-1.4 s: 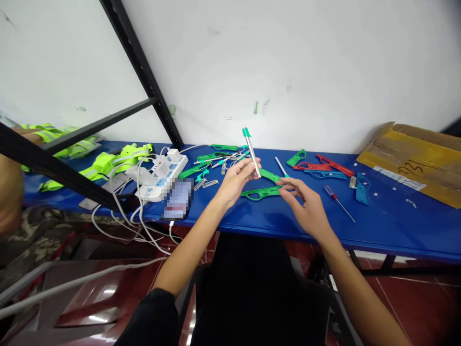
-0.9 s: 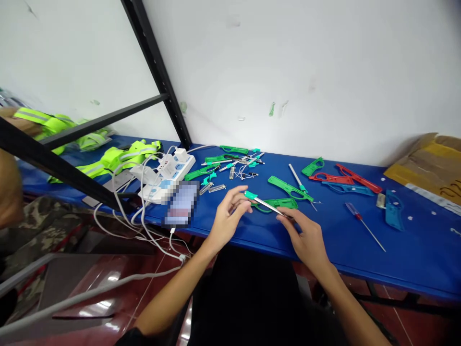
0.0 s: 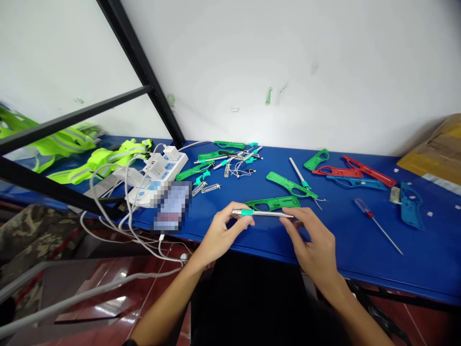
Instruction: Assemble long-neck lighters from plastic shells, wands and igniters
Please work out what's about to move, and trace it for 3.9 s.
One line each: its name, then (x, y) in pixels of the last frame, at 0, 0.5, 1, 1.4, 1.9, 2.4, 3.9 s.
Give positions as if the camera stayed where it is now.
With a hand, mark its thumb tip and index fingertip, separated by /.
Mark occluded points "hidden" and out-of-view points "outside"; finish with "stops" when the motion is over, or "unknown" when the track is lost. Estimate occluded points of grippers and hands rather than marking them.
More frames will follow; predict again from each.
silver metal wand with teal connector: (265, 213) (271, 219) (249, 201) (249, 201) (245, 219) (232, 199) (242, 205)
left hand: (251, 214)/(250, 213) (253, 218)/(254, 222) (239, 209)/(247, 205) (239, 209)/(242, 205) (240, 212)/(246, 212) (220, 203)/(225, 199) (231, 208)/(234, 207)
right hand: (285, 219)/(281, 212) (297, 225)/(295, 220) (263, 200)/(262, 199) (264, 200)/(264, 195) (251, 229)/(249, 228) (260, 194)/(255, 183) (344, 112)/(354, 108)

